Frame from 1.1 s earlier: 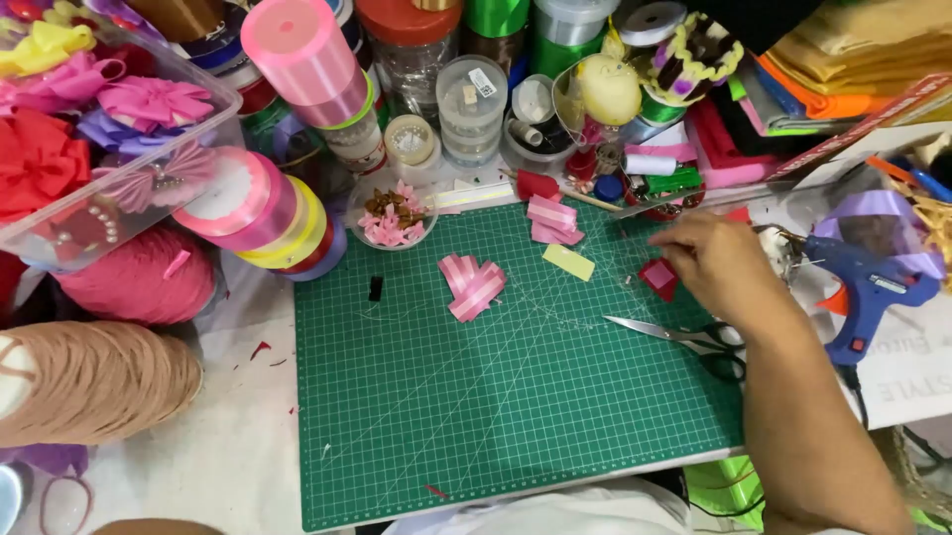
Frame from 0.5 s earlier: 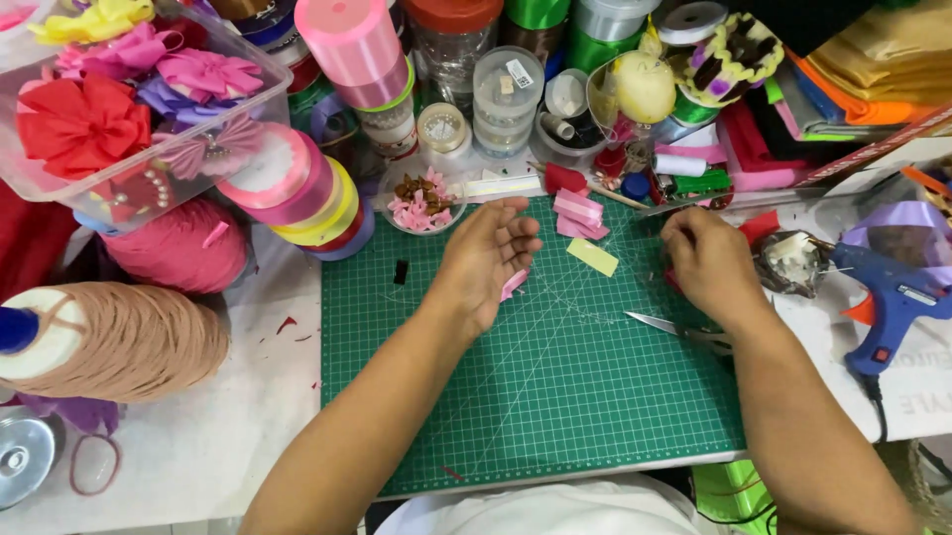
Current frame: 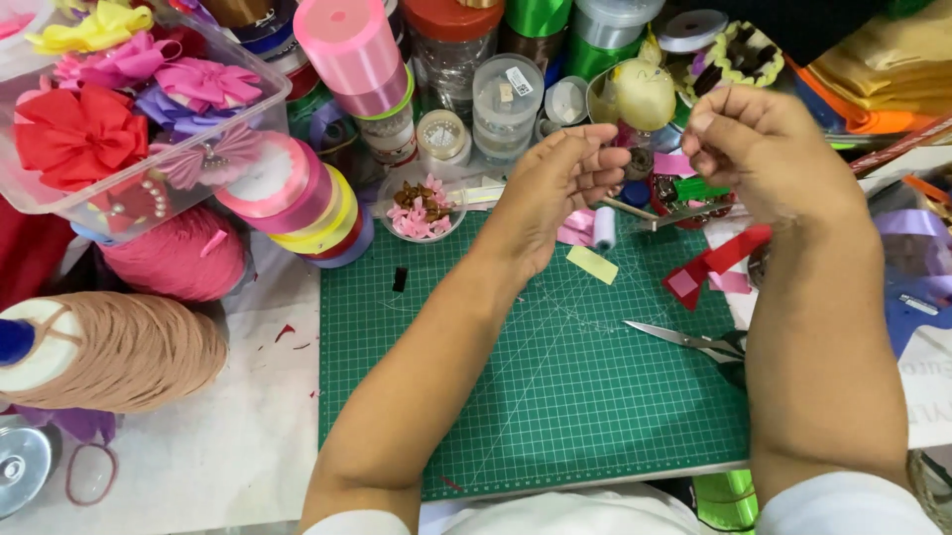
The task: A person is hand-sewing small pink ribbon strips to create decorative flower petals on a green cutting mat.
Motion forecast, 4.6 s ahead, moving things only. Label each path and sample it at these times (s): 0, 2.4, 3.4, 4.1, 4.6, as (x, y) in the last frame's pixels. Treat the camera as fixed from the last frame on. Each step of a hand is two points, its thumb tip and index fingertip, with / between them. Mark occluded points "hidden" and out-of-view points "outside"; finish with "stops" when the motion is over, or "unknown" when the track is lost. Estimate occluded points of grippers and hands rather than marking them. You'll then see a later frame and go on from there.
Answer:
white thread spool: (604, 227) (427, 165) (689, 151) (692, 160) (695, 169)
needle with thin thread: (687, 141) (414, 130) (441, 88) (496, 81) (534, 120)
left hand: (594, 143)/(617, 130) (407, 74)/(424, 76) (450, 75)/(464, 71) (484, 84)/(508, 79) (534, 106)/(552, 107)
right hand: (695, 120)/(695, 128) (797, 160)/(835, 77) (687, 165)/(690, 142) (635, 96)/(633, 88) (515, 144)/(527, 158)

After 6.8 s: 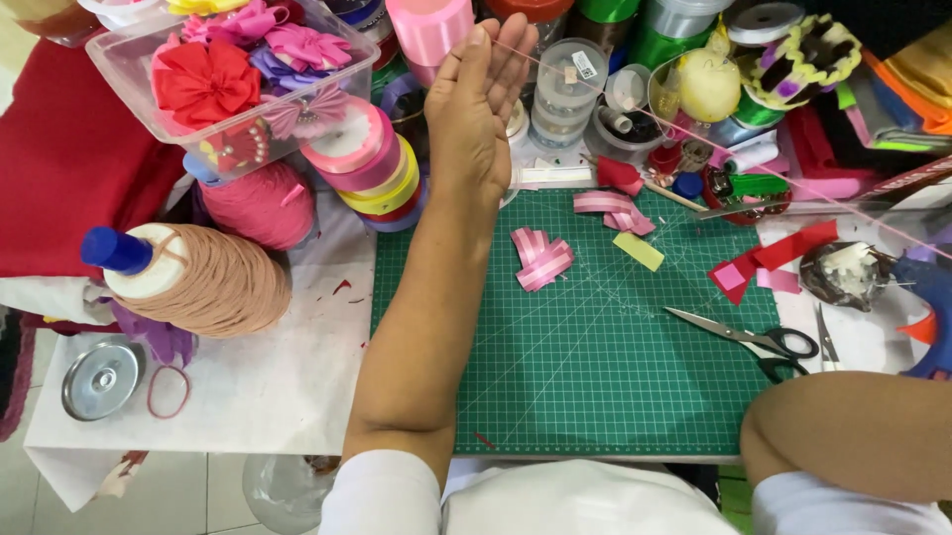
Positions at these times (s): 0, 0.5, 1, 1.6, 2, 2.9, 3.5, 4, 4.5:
needle with thin thread: (640, 113) (644, 120) (568, 99) (673, 147) (669, 170) (676, 150) (668, 145) stops
left hand: (481, 34)/(497, 24) (483, 37)/(498, 28) (542, 41)/(562, 41) (659, 145)/(656, 169) (679, 179)/(663, 204) (671, 162)/(680, 158) (668, 151)/(673, 152) (665, 147)/(667, 152) (661, 146)/(663, 149)

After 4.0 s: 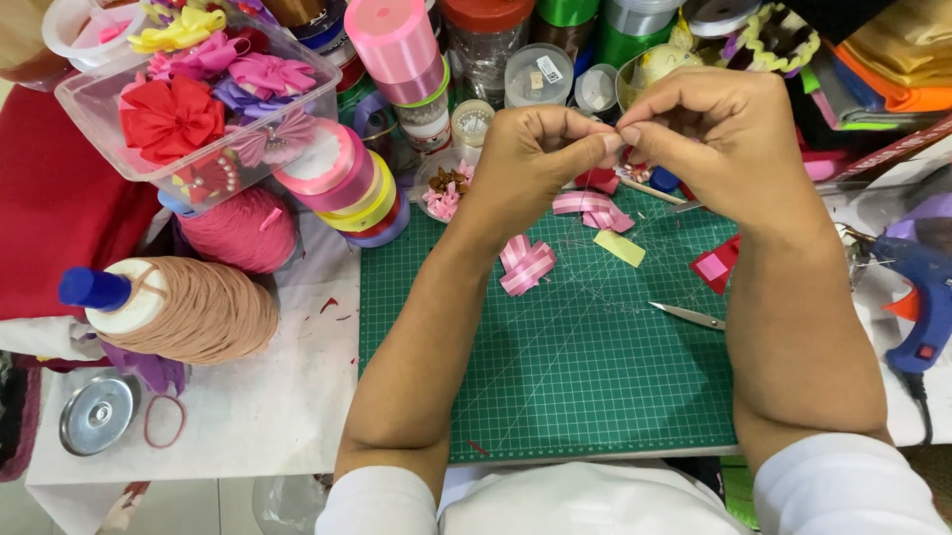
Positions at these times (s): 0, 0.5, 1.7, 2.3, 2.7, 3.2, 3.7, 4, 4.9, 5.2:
needle with thin thread: (620, 138) (619, 138) (617, 140) (616, 140) (617, 141) (619, 138) (613, 135) (613, 143) (610, 110) (599, 113)
left hand: (620, 140)/(624, 145) (617, 140)/(620, 142) (616, 141)/(619, 144) (614, 139)/(617, 143) (618, 141)/(619, 145) (613, 141)/(618, 146) (605, 139)/(617, 144) (613, 150)/(619, 160) (597, 120)/(622, 131) (593, 109)/(608, 121)
right hand: (621, 125)/(623, 133) (620, 128)/(618, 133) (618, 130)/(615, 130) (617, 130)/(617, 134) (619, 130)/(618, 137) (626, 121)/(625, 128) (617, 129)/(608, 115) (614, 134)/(611, 130) (622, 88)/(626, 95) (597, 104)/(604, 109)

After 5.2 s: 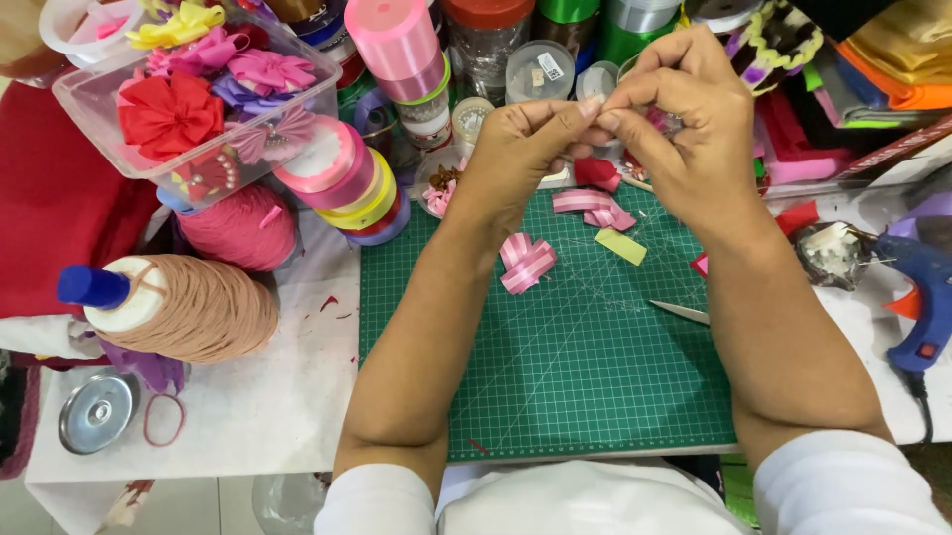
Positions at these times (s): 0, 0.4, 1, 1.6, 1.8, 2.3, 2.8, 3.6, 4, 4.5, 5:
needle with thin thread: (601, 110) (595, 107) (600, 106) (617, 107) (627, 109) (631, 106) (635, 99) (621, 108) (609, 109) (627, 86) (620, 101)
left hand: (595, 106)/(610, 118) (589, 104)/(594, 116) (597, 110)/(596, 121) (606, 116)/(609, 125) (617, 120)/(622, 122) (628, 118)/(626, 114) (635, 129)/(639, 83) (605, 120)/(619, 108) (600, 96)/(587, 111) (578, 88)/(573, 63) (607, 104)/(621, 97)
right hand: (599, 101)/(606, 106) (606, 95)/(604, 105) (611, 96)/(612, 112) (627, 100)/(633, 85) (636, 100)/(646, 104) (650, 96)/(639, 101) (641, 90)/(630, 99) (626, 110)/(613, 114) (619, 105)/(619, 116) (670, 76)/(663, 88) (638, 89)/(632, 111)

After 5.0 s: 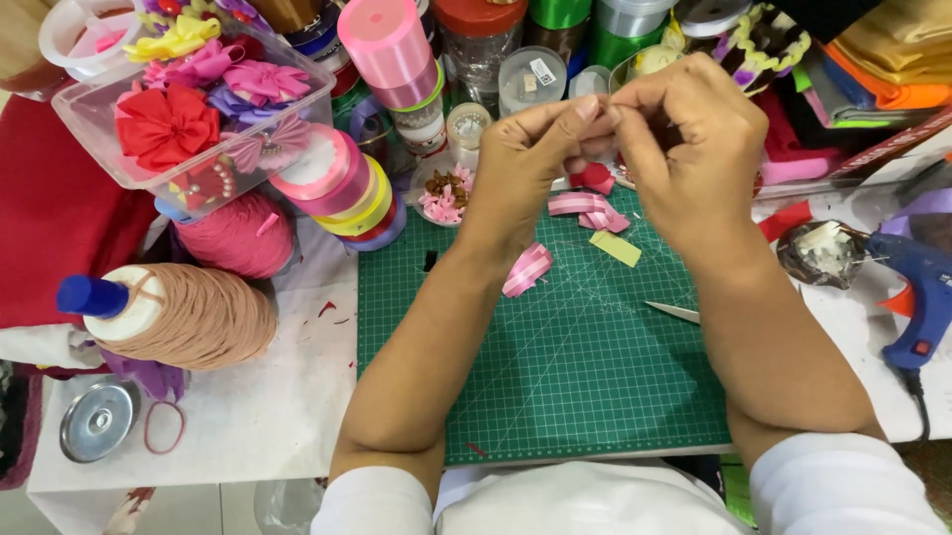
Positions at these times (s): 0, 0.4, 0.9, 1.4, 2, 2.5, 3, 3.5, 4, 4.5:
needle with thin thread: (607, 106) (588, 113) (583, 105) (576, 177) (578, 186) (605, 191) (612, 186) (611, 188) (612, 192) (609, 137)
black-handled scissors: (680, 312) (680, 312) (680, 312) (680, 312) (730, 317) (710, 294) (665, 291) (657, 288) (681, 283) (757, 311)
left hand: (594, 109)/(609, 101) (581, 103)/(590, 102) (569, 97)/(578, 91) (577, 159)/(570, 180) (579, 181)/(567, 199) (597, 187)/(588, 196) (608, 187)/(606, 202) (614, 194)/(609, 209) (607, 193)/(604, 204) (597, 134)/(606, 134)
right hand: (624, 93)/(619, 115) (596, 113)/(591, 123) (597, 117)/(596, 100) (762, 297)/(753, 279) (770, 357)/(775, 328) (708, 369)/(721, 345) (671, 352)/(672, 341) (658, 342)/(673, 338) (676, 335)/(693, 339) (773, 325)/(807, 313)

